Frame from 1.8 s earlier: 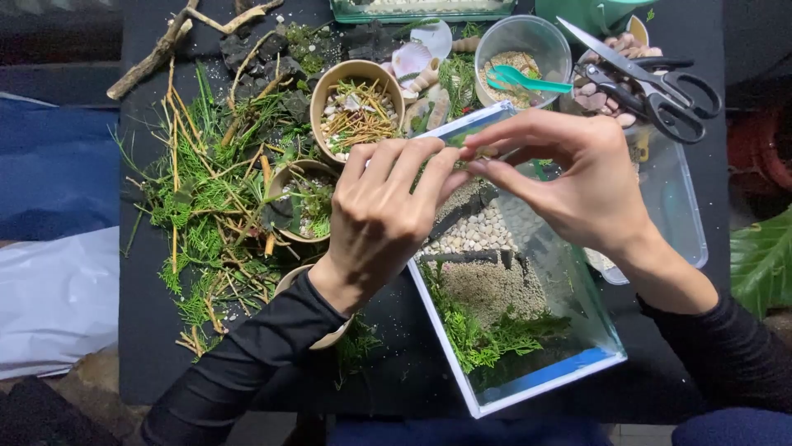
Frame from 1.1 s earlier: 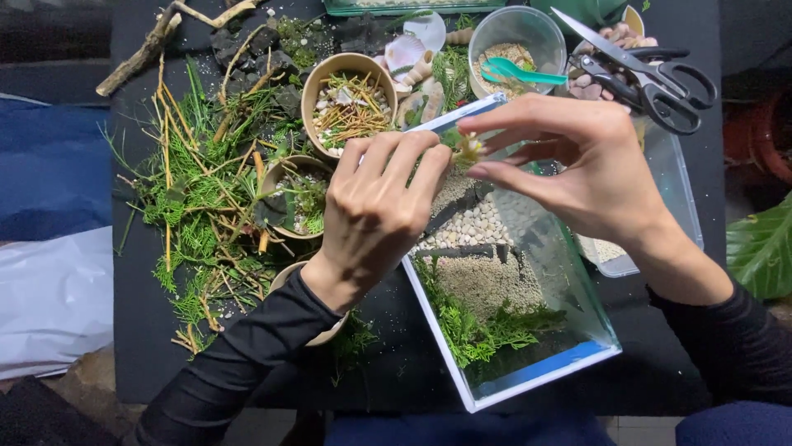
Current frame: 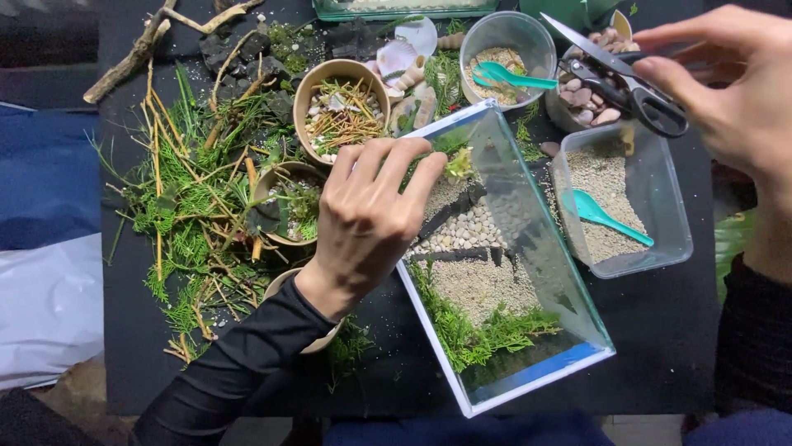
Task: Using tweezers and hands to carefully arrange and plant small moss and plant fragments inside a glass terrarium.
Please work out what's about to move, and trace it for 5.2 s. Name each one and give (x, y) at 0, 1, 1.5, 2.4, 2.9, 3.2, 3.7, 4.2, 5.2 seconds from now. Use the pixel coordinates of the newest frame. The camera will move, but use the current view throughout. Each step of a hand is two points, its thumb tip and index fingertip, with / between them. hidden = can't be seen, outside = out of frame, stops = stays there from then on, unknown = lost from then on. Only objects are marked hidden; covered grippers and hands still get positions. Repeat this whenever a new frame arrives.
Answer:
small plant sprig with pale yellow-green tip: (458, 162) (454, 164) (452, 163) (457, 176) (455, 172) (455, 179) (453, 172) (440, 196) hidden
metal tweezers: hidden hidden (534, 84) (489, 161) (484, 162) (481, 165) (486, 169) (477, 213) hidden
left hand: (433, 153)/(435, 156) (429, 153)/(427, 165) (429, 152)/(424, 166) (435, 169)/(435, 164) (428, 172)/(436, 159) (427, 171)/(434, 160) (434, 168)/(433, 159) (431, 183)/(396, 156) (418, 204)/(392, 157)
right hand: (633, 62)/(634, 35) (524, 80)/(502, 66) (550, 84)/(537, 53) (525, 162)/(501, 151) (513, 163)/(490, 150) (519, 161)/(489, 155) (532, 164)/(491, 160) (517, 229)/(482, 206) (477, 213)/(473, 223)

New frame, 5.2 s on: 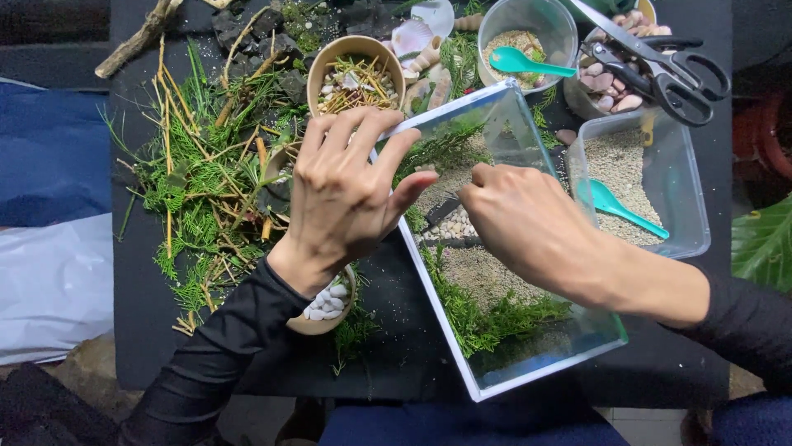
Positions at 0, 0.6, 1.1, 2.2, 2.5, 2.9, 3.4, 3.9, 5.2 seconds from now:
left hand: (437, 180)/(410, 134) (440, 179)/(408, 139) (437, 181)/(408, 139) (424, 200)/(421, 181) (421, 194)/(423, 183) (418, 189)/(414, 182) (415, 187)/(412, 180) (420, 200)/(416, 178) (431, 252)/(393, 204)
right hand: (491, 197)/(487, 207) (490, 187)/(492, 204) (490, 190)/(492, 207) (473, 189)/(473, 198) (462, 187)/(466, 195) (464, 184)/(465, 194) (474, 188)/(473, 197) (483, 188)/(475, 198) (476, 198)/(486, 205)

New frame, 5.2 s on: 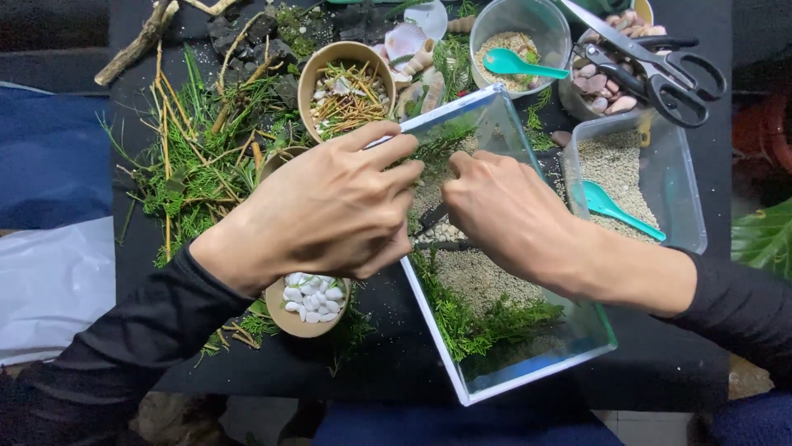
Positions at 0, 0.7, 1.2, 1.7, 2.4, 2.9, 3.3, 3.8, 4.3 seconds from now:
left hand: (420, 250)/(383, 202) (408, 243)/(378, 196) (405, 241)/(390, 185) (402, 229)/(404, 184) (402, 231)/(396, 198) stops
right hand: (468, 195)/(478, 202) (467, 180)/(460, 188) (468, 181)/(470, 186) (470, 182)/(463, 190) (488, 184)/(481, 190) (487, 182)/(464, 178) (462, 188)/(450, 179) (458, 181)/(451, 179) (455, 180)/(449, 180)

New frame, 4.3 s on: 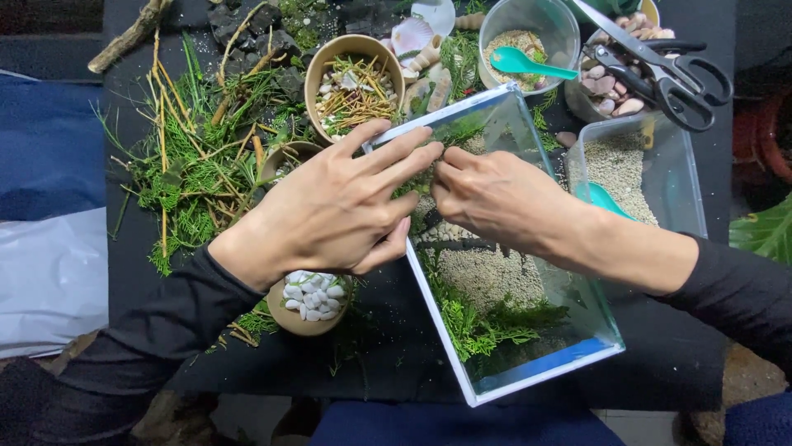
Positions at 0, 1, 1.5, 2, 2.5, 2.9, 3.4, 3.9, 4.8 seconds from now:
small plant sprig with pale yellow-green tip: hidden hidden (450, 193) (469, 191) (461, 182) (463, 179) (464, 182) (465, 182) (461, 176)
metal tweezers: hidden hidden (484, 192) (540, 185) (531, 173) (512, 171) (502, 171) stops
left hand: (410, 233)/(405, 197) (409, 232)/(404, 196) (426, 208)/(432, 176) (460, 188)/(429, 172) (454, 163)/(428, 169) (450, 159)/(423, 170) (448, 161)/(425, 173) (444, 158)/(426, 172) (444, 182)/(425, 161)
right hand: (462, 182)/(455, 182) (460, 204)/(450, 188) (509, 205)/(494, 189) (546, 195)/(539, 176) (547, 185)/(528, 163) (576, 172)/(519, 149) (527, 166)/(503, 155) (524, 167)/(502, 159) (532, 169)/(503, 164)

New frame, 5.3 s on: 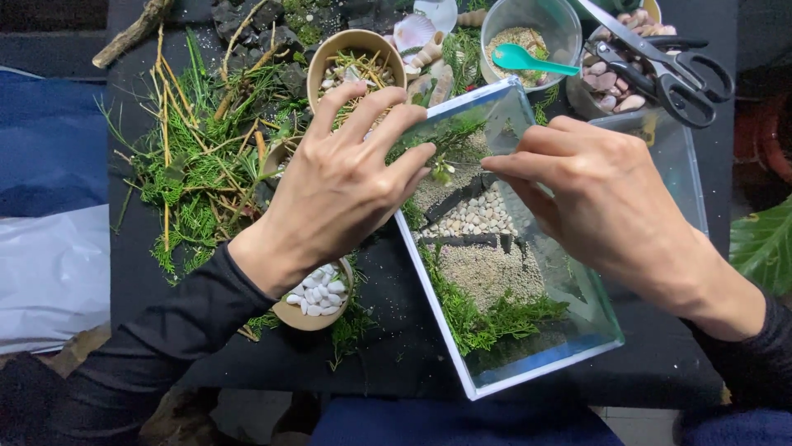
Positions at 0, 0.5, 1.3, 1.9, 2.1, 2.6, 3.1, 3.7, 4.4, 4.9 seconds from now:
small plant sprig with pale yellow-green tip: (442, 171) (452, 187) (454, 179) (459, 171) (463, 164) (459, 162) (458, 160) (459, 168) (459, 170) (459, 149)
metal tweezers: (478, 172) (488, 177) (489, 174) (491, 167) (495, 161) (496, 159) (494, 154) (495, 162) (496, 166) (492, 160)
left hand: (426, 160)/(419, 147) (434, 141)/(447, 146) (441, 149)/(428, 164) (442, 141)/(428, 153) (444, 136)/(432, 148) (436, 134)/(428, 148) (440, 140)/(430, 148) (447, 152)/(428, 156) (450, 155)/(440, 153) (436, 155)/(426, 138)
right hand: (505, 173)/(490, 167) (518, 185)/(498, 171) (513, 182)/(495, 166) (506, 175)/(497, 160) (515, 169)/(501, 157) (513, 168)/(504, 154) (516, 160)/(504, 151) (517, 164)/(504, 158) (515, 161)/(505, 159) (512, 168)/(503, 158)

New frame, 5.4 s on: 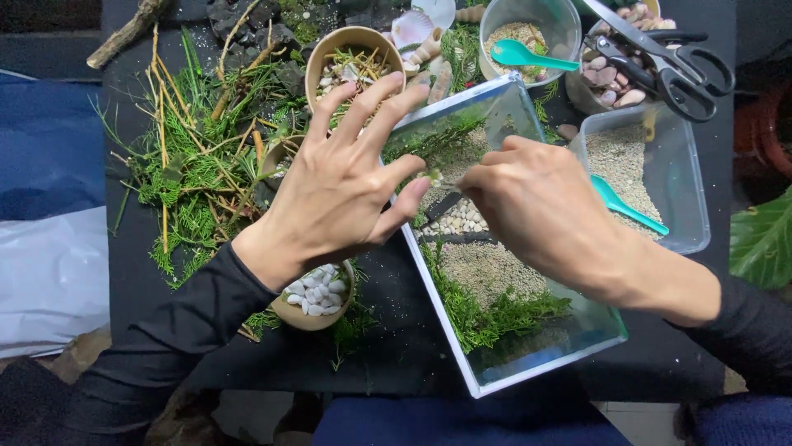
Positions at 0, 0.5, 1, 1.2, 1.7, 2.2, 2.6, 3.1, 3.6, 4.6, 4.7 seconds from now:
left hand: (429, 182)/(399, 174) (428, 177)/(394, 178) (420, 175)/(395, 177) (417, 175)/(395, 177) (416, 176)/(397, 174) stops
right hand: (465, 188)/(463, 190) (477, 170)/(470, 186) (481, 173)/(467, 183) (484, 174)/(467, 181) (470, 174)/(464, 185) (469, 176)/(466, 187) (473, 175)/(471, 191) (473, 182)/(467, 189) (472, 178)/(467, 189) (480, 173)/(473, 196) (473, 173)/(471, 193)

